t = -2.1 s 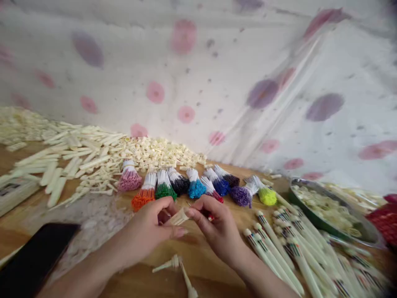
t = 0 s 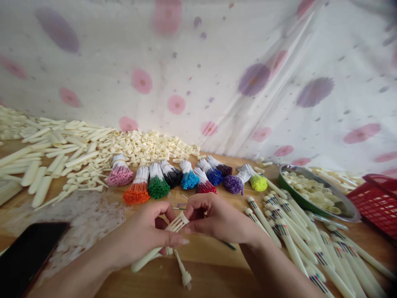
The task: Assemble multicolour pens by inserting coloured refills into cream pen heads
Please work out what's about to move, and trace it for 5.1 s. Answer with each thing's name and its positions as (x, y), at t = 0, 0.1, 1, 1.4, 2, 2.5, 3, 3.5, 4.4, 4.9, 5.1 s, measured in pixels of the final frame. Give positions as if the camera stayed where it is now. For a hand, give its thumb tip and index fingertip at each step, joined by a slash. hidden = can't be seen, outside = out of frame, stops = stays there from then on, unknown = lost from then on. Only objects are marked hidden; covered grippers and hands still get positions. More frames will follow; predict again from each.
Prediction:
cream slotted pen barrel: (169, 231) (169, 231) (170, 221) (143, 195) (104, 207) (110, 207) (144, 196) (164, 213) stops
orange-tipped refill: hidden hidden hidden hidden hidden hidden (194, 201) (197, 224) (197, 228) (193, 216) (194, 227)
left hand: (188, 239)/(178, 229) (188, 241)/(178, 230) (184, 228)/(173, 221) (155, 200)/(141, 201) (134, 180)/(131, 181) (140, 184)/(138, 189) (151, 201)/(151, 197) (171, 219)/(173, 216) (173, 221)/(174, 219) (170, 218)/(173, 215) (171, 222)/(173, 217)
right hand: (183, 231)/(190, 228) (186, 233)/(190, 231) (182, 224)/(188, 219) (182, 197)/(182, 197) (131, 193)/(135, 192) (136, 190)/(137, 201) (209, 214)/(214, 224) (214, 235)/(224, 244) (214, 238)/(225, 247) (207, 224)/(217, 238) (213, 236)/(223, 251)

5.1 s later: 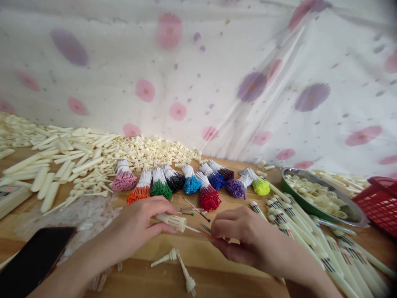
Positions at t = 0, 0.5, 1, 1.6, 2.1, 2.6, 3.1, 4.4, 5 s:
cream slotted pen barrel: (168, 219) (171, 223) (172, 226) (169, 213) (167, 209) (167, 208) (156, 204) (170, 226) (170, 228)
teal tweezers: (207, 229) (207, 229) (207, 229) hidden hidden hidden (222, 242) (198, 223) (199, 224)
orange-tipped refill: (197, 231) (202, 240) (202, 240) (190, 218) (189, 211) (181, 212) (166, 205) (175, 227) (176, 228)
left hand: (175, 226)/(176, 222) (176, 230)/(178, 222) (176, 232)/(180, 226) (174, 217)/(177, 208) (171, 212)/(173, 205) (170, 211)/(173, 205) (164, 209)/(161, 204) (171, 235)/(180, 230) (170, 238)/(179, 233)
right hand: (216, 241)/(227, 255) (222, 251)/(237, 262) (221, 251)/(236, 261) (194, 220)/(189, 219) (196, 214)/(185, 210) (192, 207)/(185, 208) (217, 237)/(216, 236) (212, 225)/(204, 227) (212, 226)/(204, 229)

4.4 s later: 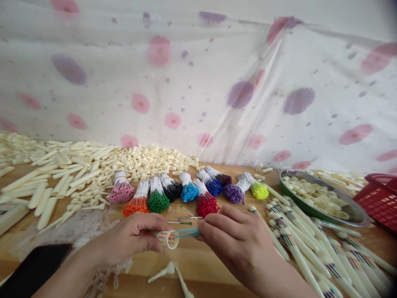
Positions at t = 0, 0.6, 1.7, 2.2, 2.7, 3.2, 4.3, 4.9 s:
cream slotted pen barrel: (165, 238) (165, 239) (164, 231) (165, 231) (165, 230) (165, 233) (164, 230) (166, 229)
teal tweezers: (191, 233) (192, 233) (194, 232) (193, 232) (197, 227) (196, 237) (191, 240) (191, 242)
left hand: (166, 246)/(175, 241) (166, 250)/(174, 244) (170, 242)/(176, 225) (171, 239)/(176, 226) (171, 239)/(174, 226) (170, 239)/(170, 231) (168, 231)/(162, 229) (167, 229)/(164, 228)
right hand: (205, 234)/(197, 236) (204, 235)/(198, 238) (206, 231)/(200, 237) (202, 228)/(199, 235) (203, 228)/(204, 235) (204, 238)/(206, 260) (196, 243)/(198, 260) (197, 243)/(199, 261)

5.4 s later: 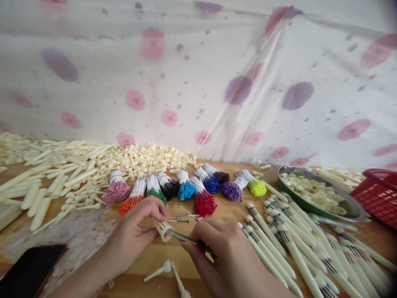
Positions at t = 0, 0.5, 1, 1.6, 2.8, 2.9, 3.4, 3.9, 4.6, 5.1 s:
cream slotted pen barrel: (162, 228) (152, 211) (106, 187) (122, 203) (144, 237) (145, 244) (149, 239) (147, 233) (165, 223) (166, 226)
teal tweezers: (194, 242) (196, 224) (196, 245) stops
orange-tipped refill: (166, 235) (160, 208) (111, 185) (127, 199) (147, 215) (151, 217) (154, 218) (154, 218) hidden hidden
green-tipped refill: hidden hidden hidden hidden hidden hidden hidden (180, 208) (193, 220) (193, 223)
left hand: (159, 225)/(159, 227) (160, 216)/(157, 209) (119, 188)/(117, 185) (131, 204)/(125, 206) (158, 222)/(152, 219) (160, 227)/(154, 222) (163, 229)/(157, 223) (161, 225)/(154, 222) (164, 226)/(168, 221) (165, 229)/(170, 224)
right hand: (194, 243)/(197, 257) (205, 226)/(207, 229) (195, 211)/(198, 220) (154, 193)/(161, 193) (169, 211)/(170, 213) (170, 214)/(171, 216) (169, 211)/(171, 215) (195, 212)/(195, 221) (211, 218)/(213, 227) (208, 222)/(211, 233)

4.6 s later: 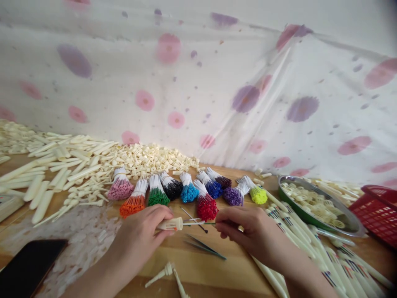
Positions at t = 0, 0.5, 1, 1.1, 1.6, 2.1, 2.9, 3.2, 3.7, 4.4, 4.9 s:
cream slotted pen barrel: (169, 224) (170, 228) (172, 232) (173, 232) (169, 225) (176, 236) (181, 244) (181, 246) (182, 251) (177, 242) (178, 244)
teal tweezers: (207, 248) (207, 248) (207, 248) (207, 248) (207, 248) (218, 221) (214, 243) (212, 245) (213, 250) stops
green-tipped refill: (198, 223) (198, 226) (193, 232) (191, 232) (186, 225) (180, 235) (186, 242) (187, 244) (184, 243) (180, 243) hidden
left hand: (168, 227)/(172, 223) (169, 231)/(174, 226) (169, 232)/(177, 227) (170, 233)/(178, 227) (171, 228)/(176, 221) (176, 243)/(184, 232) (178, 250)/(193, 241) (179, 252)/(193, 244) (181, 259)/(195, 247) (179, 246)/(184, 241) (182, 247)/(181, 242)
right hand: (217, 222)/(218, 232) (214, 226)/(216, 237) (205, 232)/(207, 243) (199, 233)/(200, 241) (200, 247)/(203, 233) (218, 228)/(214, 227) (217, 244)/(208, 241) (218, 247)/(208, 240) (220, 254)/(215, 256) (215, 252)/(212, 256) (215, 255)/(207, 253)

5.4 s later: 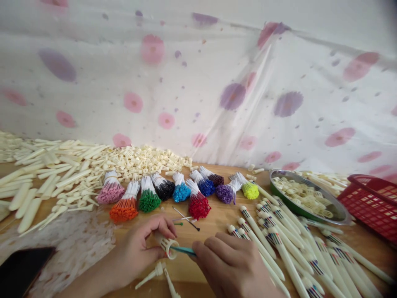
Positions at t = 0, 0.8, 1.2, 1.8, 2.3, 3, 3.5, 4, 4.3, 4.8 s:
cream slotted pen barrel: (166, 245) (131, 204) (131, 199) (145, 213) (148, 215) (157, 226) (162, 234) (163, 238) (162, 236) (159, 232)
teal tweezers: (187, 251) (190, 246) (190, 272) stops
green-tipped refill: hidden hidden (133, 200) (148, 209) (152, 216) (158, 226) (161, 237) (166, 241) (166, 238) (160, 234)
black-tipped refill: hidden hidden hidden hidden (186, 218) (187, 243) (186, 244) (185, 251) (172, 238) (168, 232)
left hand: (170, 250)/(168, 244) (145, 208)/(132, 203) (142, 200)/(135, 195) (156, 216)/(150, 213) (146, 216)/(151, 214) (149, 225)/(160, 222) (151, 231)/(164, 230) (158, 236)/(169, 235) (160, 236)/(168, 234) (156, 237)/(159, 229)
right hand: (198, 251)/(191, 254) (197, 247)/(196, 244) (174, 199)/(178, 199) (161, 195)/(163, 193) (203, 226)/(220, 250) (205, 256)/(228, 266) (203, 259)/(219, 269) (199, 264)/(212, 273) (173, 239)/(182, 246) (190, 283)/(187, 249)

